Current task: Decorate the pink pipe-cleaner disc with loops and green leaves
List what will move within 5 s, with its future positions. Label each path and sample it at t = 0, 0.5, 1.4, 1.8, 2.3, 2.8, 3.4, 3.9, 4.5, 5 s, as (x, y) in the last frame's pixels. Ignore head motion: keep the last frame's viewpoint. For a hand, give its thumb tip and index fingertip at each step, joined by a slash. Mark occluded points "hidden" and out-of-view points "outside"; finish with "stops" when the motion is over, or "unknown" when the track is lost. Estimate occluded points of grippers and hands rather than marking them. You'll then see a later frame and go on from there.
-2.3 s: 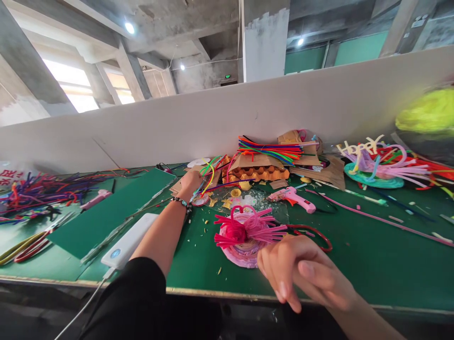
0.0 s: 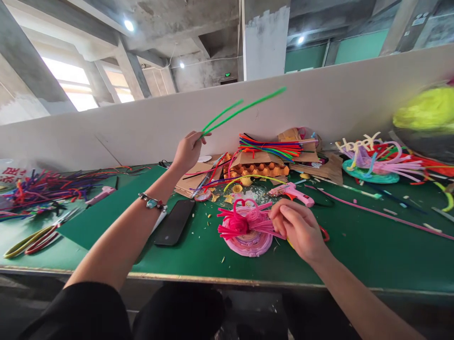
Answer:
green pipe cleaner: (213, 121) (329, 239) (287, 224) (283, 228) (280, 227) (274, 225) (273, 231) (271, 232) (276, 232) (271, 229)
green pipe cleaner: (238, 111) (267, 195) (279, 209) (274, 189) (282, 190) (276, 197) (282, 194) (289, 186) (287, 181) (286, 199)
left hand: (196, 140)/(209, 136) (254, 206)/(262, 201) (251, 224)/(247, 231) (243, 212)/(238, 223) (247, 218)/(241, 223) (243, 218)/(241, 229) (241, 218)/(242, 230) (242, 218)/(242, 228) (250, 219)/(250, 226) (248, 217)/(242, 232)
right hand: (280, 207)/(273, 223) (268, 225)/(255, 222) (254, 228)/(247, 222) (256, 228)/(250, 228) (262, 220)/(254, 220) (260, 219)/(252, 220) (258, 225)/(251, 223) (256, 226)/(248, 223) (258, 223)/(252, 223) (256, 224)/(244, 210)

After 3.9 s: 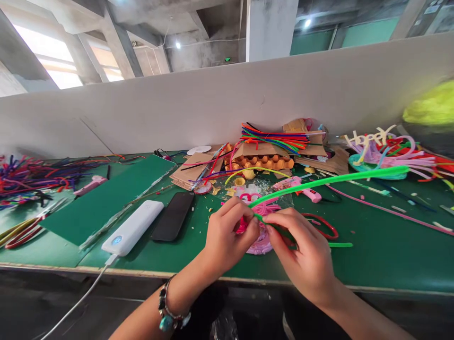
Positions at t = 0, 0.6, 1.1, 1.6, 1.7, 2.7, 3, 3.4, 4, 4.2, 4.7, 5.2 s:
green pipe cleaner: (291, 236) (296, 236) (291, 232) (292, 232) (293, 232) (316, 240) (299, 237) (293, 237) (294, 243) (293, 239) (293, 237) (269, 235)
green pipe cleaner: (316, 183) (313, 176) (312, 199) (317, 207) (307, 184) (224, 203) stops
left hand: (252, 216)/(252, 228) (262, 218)/(261, 225) (259, 216)/(253, 233) (260, 219)/(255, 234) (258, 216)/(255, 231) (279, 223)/(267, 217) (267, 214)/(261, 225) (260, 218)/(258, 231) (261, 228)/(255, 239) (265, 223)/(257, 233) (268, 226)/(265, 225) (270, 244)/(267, 234)
right hand: (269, 226)/(261, 224) (272, 223)/(265, 224) (269, 224)/(257, 209) (269, 226)/(262, 226) (268, 225)/(263, 227) (276, 229)/(269, 227) (272, 225)/(267, 219) (270, 228)/(260, 224) (267, 237)/(260, 237) (268, 231)/(261, 234) (274, 229)/(267, 233) (275, 236)/(271, 242)

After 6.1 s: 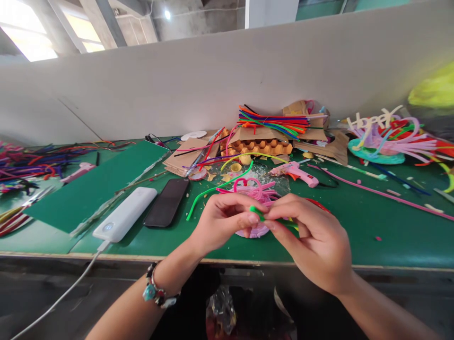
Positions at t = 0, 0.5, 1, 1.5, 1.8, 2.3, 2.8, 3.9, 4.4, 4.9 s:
green pipe cleaner: (284, 222) (258, 214) (256, 215) (263, 213) (314, 204) (311, 196) (309, 206) (285, 219) (286, 216) (281, 215)
left hand: (264, 219)/(264, 213) (268, 220)/(265, 218) (267, 220)/(265, 220) (260, 210)/(262, 211) (257, 205)/(243, 227) (254, 238)/(252, 248) (260, 210)/(252, 224) (265, 200)/(260, 219) (274, 208)/(261, 214) (267, 203)/(257, 214)
right hand: (266, 219)/(266, 226) (268, 217)/(269, 226) (268, 218)/(267, 225) (269, 212)/(265, 217) (264, 218)/(260, 221) (262, 224)/(259, 229) (268, 207)/(265, 211) (270, 209)/(263, 210) (274, 207)/(268, 212) (272, 209)/(261, 210)

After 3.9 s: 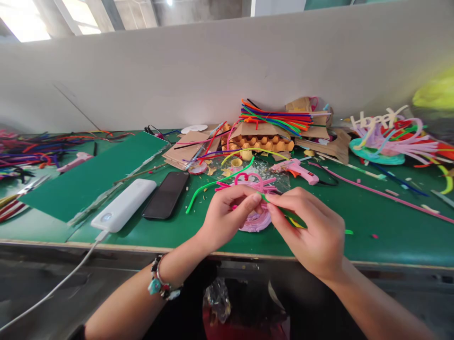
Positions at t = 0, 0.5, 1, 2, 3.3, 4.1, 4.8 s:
green pipe cleaner: (287, 213) (288, 211) (283, 209) (267, 198) (287, 214) (282, 210) (279, 205)
left hand: (268, 194)/(261, 213) (277, 202)/(263, 208) (270, 197)/(259, 208) (277, 201)/(268, 205) (273, 196)/(266, 206) (265, 193)/(259, 200) (268, 203)/(258, 210)
right hand: (272, 204)/(265, 204) (276, 202)/(270, 206) (274, 203)/(263, 203) (269, 207)/(276, 216) (273, 199)/(274, 202) (266, 202)/(262, 203) (268, 203)/(268, 206)

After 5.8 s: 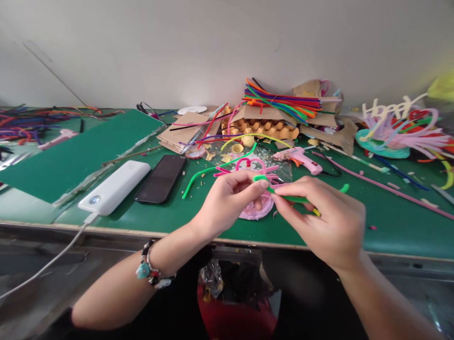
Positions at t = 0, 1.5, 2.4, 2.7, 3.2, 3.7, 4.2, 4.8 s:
green pipe cleaner: (287, 198) (267, 189) (271, 192) (272, 189) (270, 194) (264, 186) (273, 194) (268, 204)
left hand: (270, 183)/(267, 194) (274, 182)/(259, 201) (276, 190)/(263, 199) (267, 186)/(264, 197) (272, 191)/(268, 198) (273, 185)/(266, 187) (282, 194)/(263, 206) (279, 209)/(263, 214)
right hand: (276, 192)/(277, 199) (272, 192)/(271, 195) (279, 192)/(279, 196) (278, 189)/(277, 196) (280, 195)/(281, 202) (269, 192)/(271, 194) (275, 199)/(277, 201) (277, 211)/(283, 215)

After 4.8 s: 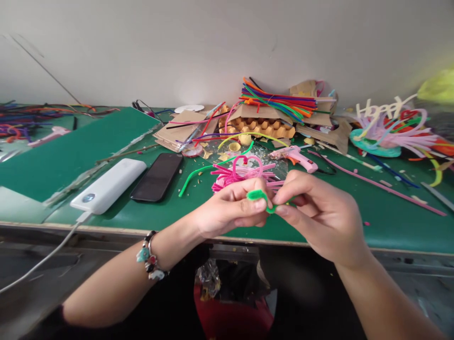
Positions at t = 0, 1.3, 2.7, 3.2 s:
green pipe cleaner: (265, 199) (260, 220) (266, 190) (267, 190)
left hand: (275, 203)/(260, 209) (270, 228)/(247, 223) (262, 196)/(240, 200) (263, 195)/(244, 209)
right hand: (273, 206)/(279, 209) (265, 216)/(272, 219) (268, 193)/(273, 203) (269, 193)/(272, 198)

